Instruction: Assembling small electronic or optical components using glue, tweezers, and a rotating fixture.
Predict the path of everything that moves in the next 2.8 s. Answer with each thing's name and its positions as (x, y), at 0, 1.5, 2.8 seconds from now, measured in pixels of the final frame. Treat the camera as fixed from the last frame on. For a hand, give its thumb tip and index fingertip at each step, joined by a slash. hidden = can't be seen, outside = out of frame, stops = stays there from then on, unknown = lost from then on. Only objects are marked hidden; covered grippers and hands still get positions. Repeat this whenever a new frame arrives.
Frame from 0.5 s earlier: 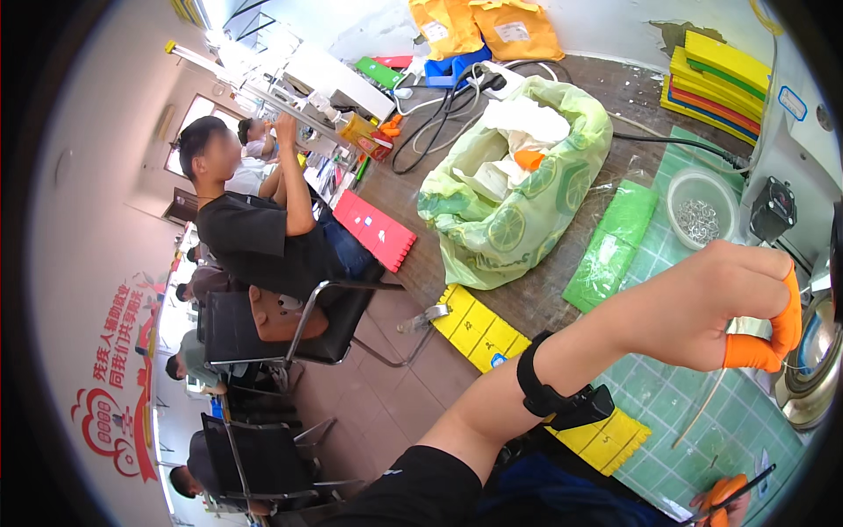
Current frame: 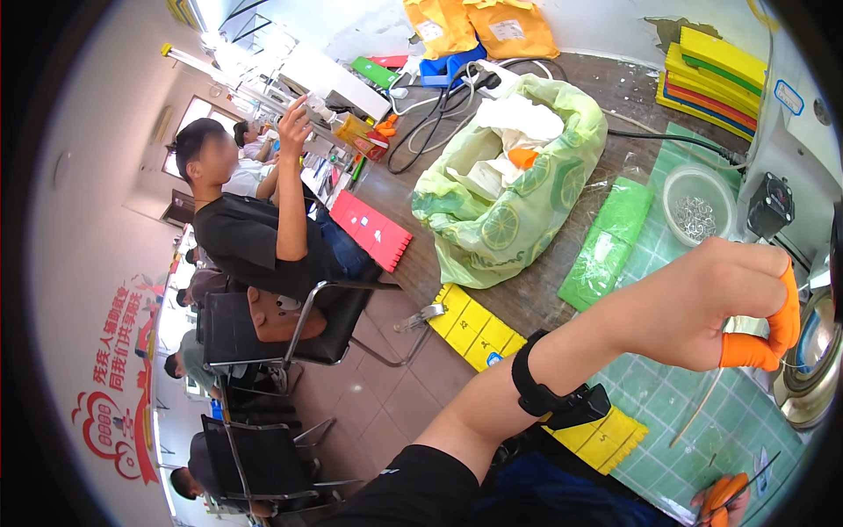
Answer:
left hand: (762, 371)/(760, 350) (761, 368)/(761, 350) (773, 353)/(771, 337)

